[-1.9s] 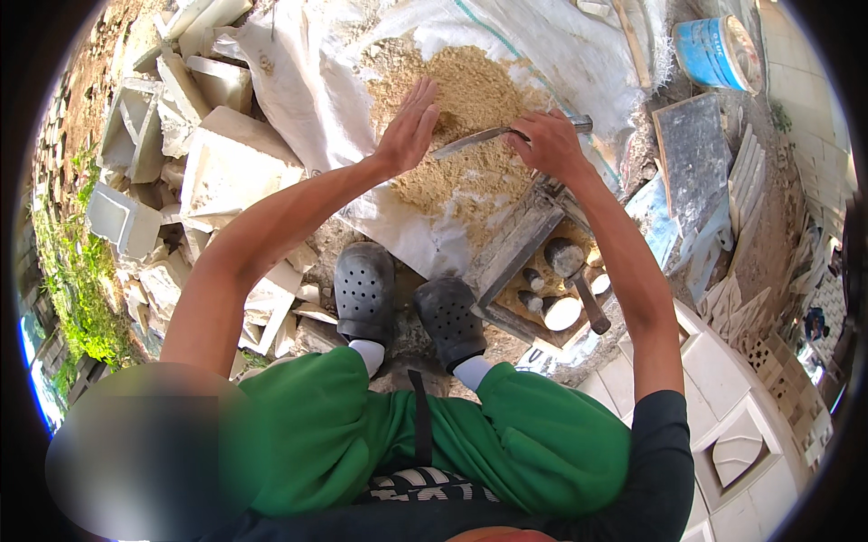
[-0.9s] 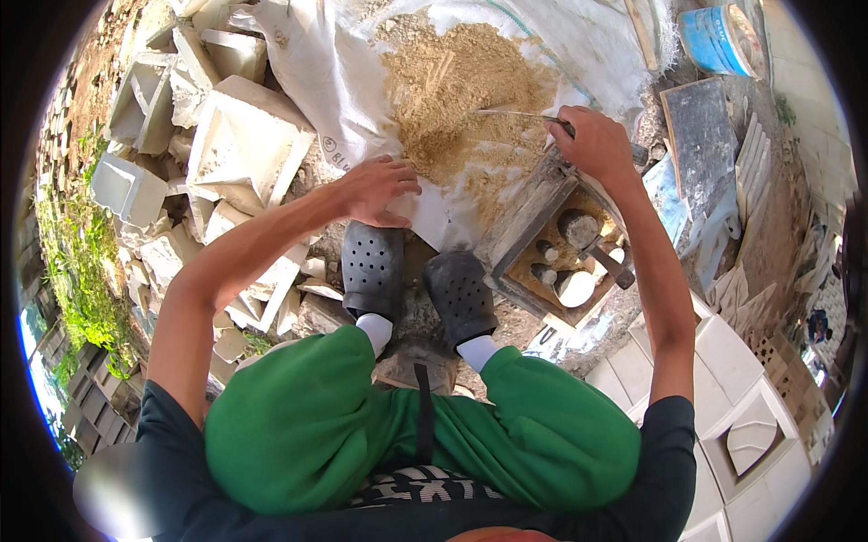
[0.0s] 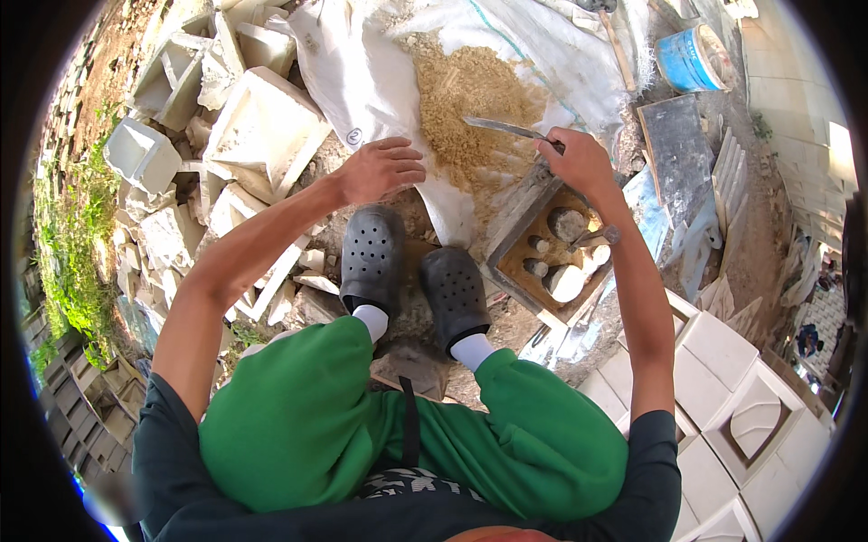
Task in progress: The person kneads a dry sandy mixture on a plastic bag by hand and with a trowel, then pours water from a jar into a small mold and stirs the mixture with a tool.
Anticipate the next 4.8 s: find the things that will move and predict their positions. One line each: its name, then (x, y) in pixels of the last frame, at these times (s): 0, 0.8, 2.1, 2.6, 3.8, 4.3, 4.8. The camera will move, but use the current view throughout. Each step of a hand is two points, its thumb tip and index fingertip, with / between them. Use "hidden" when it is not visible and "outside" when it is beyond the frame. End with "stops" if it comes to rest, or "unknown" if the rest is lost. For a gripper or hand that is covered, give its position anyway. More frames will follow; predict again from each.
flat metal trowel: (534, 134) (503, 121) (505, 90) (498, 96) (493, 126) (523, 83) (519, 104)
left hand: (405, 187)/(422, 177) (392, 197)/(412, 184) (387, 196)/(398, 188) (383, 193)/(393, 186) (437, 205)/(432, 165) (439, 145)/(415, 97) (445, 121)/(422, 81)
right hand: (540, 144)/(553, 151) (506, 123)/(519, 119) (512, 87)/(513, 85) (504, 100)/(504, 93) (499, 131)/(512, 131) (524, 100)/(536, 103) (526, 107)/(535, 108)

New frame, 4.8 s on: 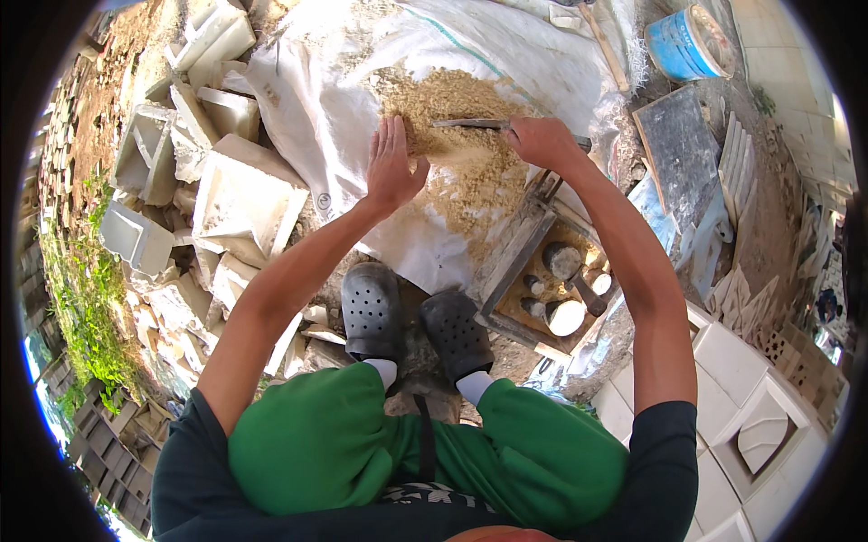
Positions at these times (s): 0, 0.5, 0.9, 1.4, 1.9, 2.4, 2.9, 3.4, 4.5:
flat metal trowel: (502, 126) (510, 139) (501, 123) (484, 117) (500, 102) (485, 140) (490, 121) (496, 112) (554, 131)
left hand: (425, 158)/(395, 118) (405, 111)/(398, 90) (403, 110)/(419, 99) (359, 94)/(382, 86) (386, 96)/(403, 88) (364, 105)/(387, 97) (419, 150)/(390, 120) (436, 153)/(411, 117) (525, 118)/(524, 99)
right hand: (510, 130)/(520, 128) (517, 141)/(522, 137) (506, 135)/(511, 132) (488, 130)/(497, 128) (504, 116)/(511, 115) (490, 141)/(495, 137) (498, 128)/(505, 125) (498, 117)/(506, 116) (551, 147)/(554, 149)

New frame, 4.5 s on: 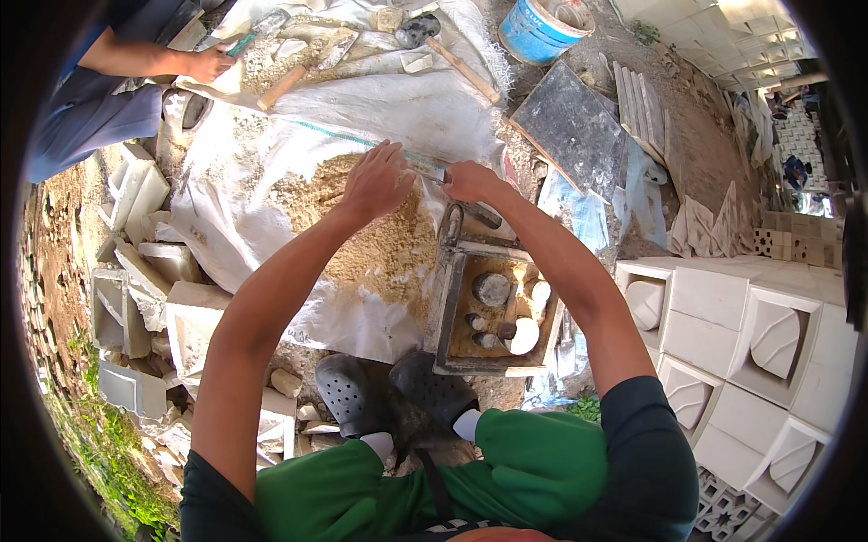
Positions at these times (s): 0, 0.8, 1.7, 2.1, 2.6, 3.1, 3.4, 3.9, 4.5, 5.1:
flat metal trowel: (442, 175) (439, 195) stops
left hand: (409, 177)/(403, 158) (463, 170)/(460, 140) (455, 171)/(455, 144) (453, 171)/(455, 145) stops
right hand: (449, 188)/(455, 187) (564, 17)/(573, 21) (568, 17)/(566, 18) (558, 18)/(561, 19) (559, 18)/(562, 19) (580, 15)/(580, 11) (589, 1)/outside outside stops

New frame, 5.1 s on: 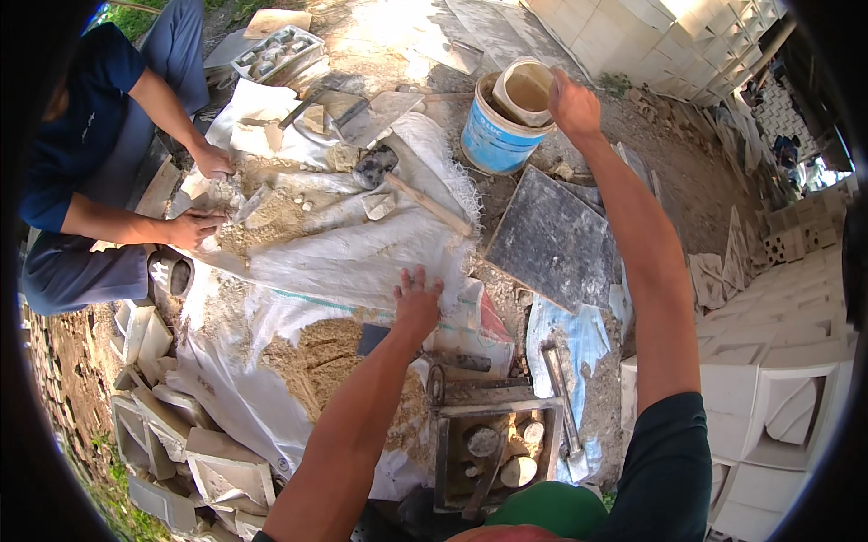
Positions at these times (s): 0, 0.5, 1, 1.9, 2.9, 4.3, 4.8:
clear plastic jar: (523, 92) (531, 93) (529, 92) (534, 84) (345, 341) (383, 326) (544, 64)
left hand: (436, 314)/(438, 280) (438, 313)/(439, 279) (439, 309)/(440, 277) (441, 308)/(443, 277) (286, 402)/(278, 377) (326, 406)/(301, 375) (342, 414)/(309, 377)
right hand: (553, 85)/(553, 71) (565, 91)/(565, 79) (559, 95)/(562, 80) (561, 87)/(560, 96) (422, 327)/(408, 300) (447, 301)/(437, 277) (568, 82)/(561, 80)

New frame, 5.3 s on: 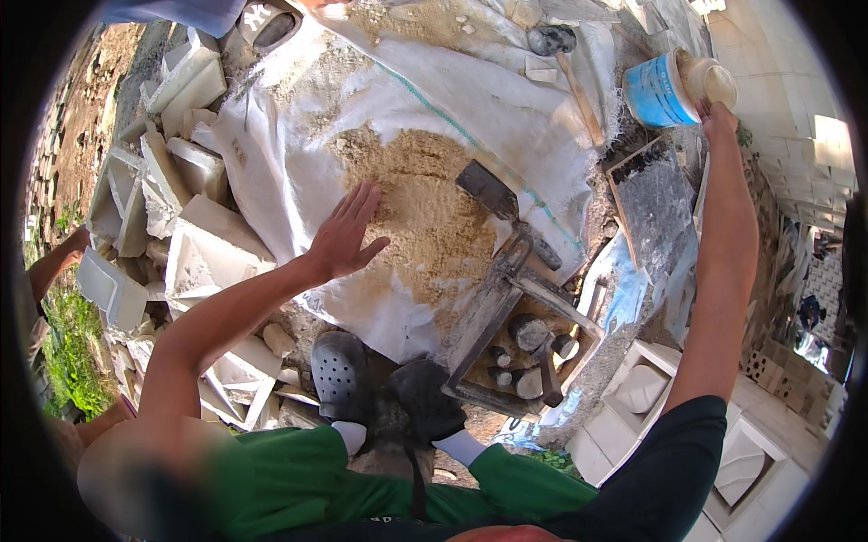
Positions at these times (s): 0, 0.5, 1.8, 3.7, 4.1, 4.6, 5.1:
metal tamping tool: (547, 374) (547, 374) (575, 379) (594, 422) (588, 411) (594, 409) (598, 411)
left hand: (385, 241)/(375, 189) (379, 224)/(369, 220) (469, 356)/(472, 310) (482, 331)/(465, 306) (494, 344)/(480, 304) (488, 342)/(473, 302) (484, 340)/(470, 302)
right hand: (709, 104)/(708, 100) (710, 105)/(702, 105) (602, 339)/(588, 353) (620, 400)/(602, 413) (621, 394)/(608, 413) (619, 387)/(608, 409) (630, 392)/(615, 414)

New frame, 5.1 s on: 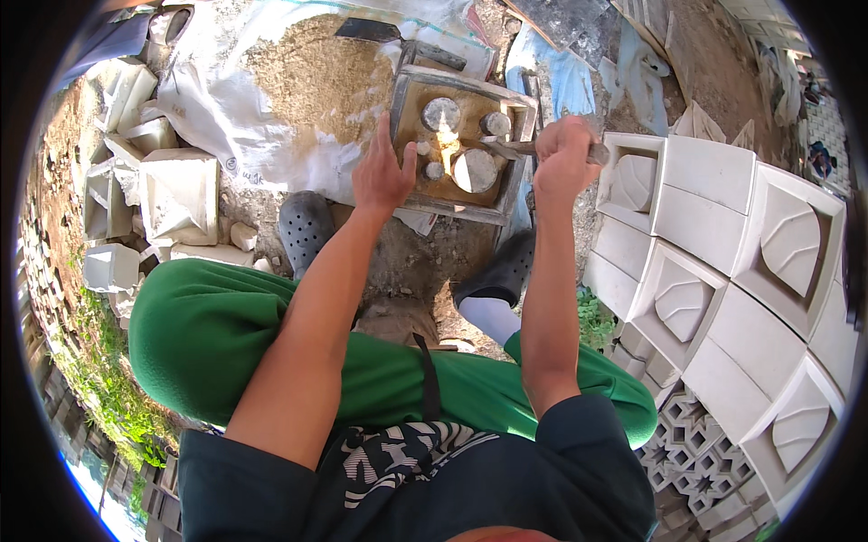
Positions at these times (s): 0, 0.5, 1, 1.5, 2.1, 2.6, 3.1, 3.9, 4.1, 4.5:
metal tamping tool: (534, 148) (527, 158) (535, 166) (537, 173) (539, 199) (533, 193) (534, 204) (541, 210) (535, 202) (550, 182)
right hand: (564, 115)/(563, 149) (569, 132)/(564, 167) (582, 141)/(573, 169) (552, 140)/(555, 178) (569, 173)/(564, 208) (556, 169)/(552, 202) (541, 166)/(536, 199) (559, 182)/(554, 211) (548, 173)/(546, 203) (566, 146)/(562, 176)

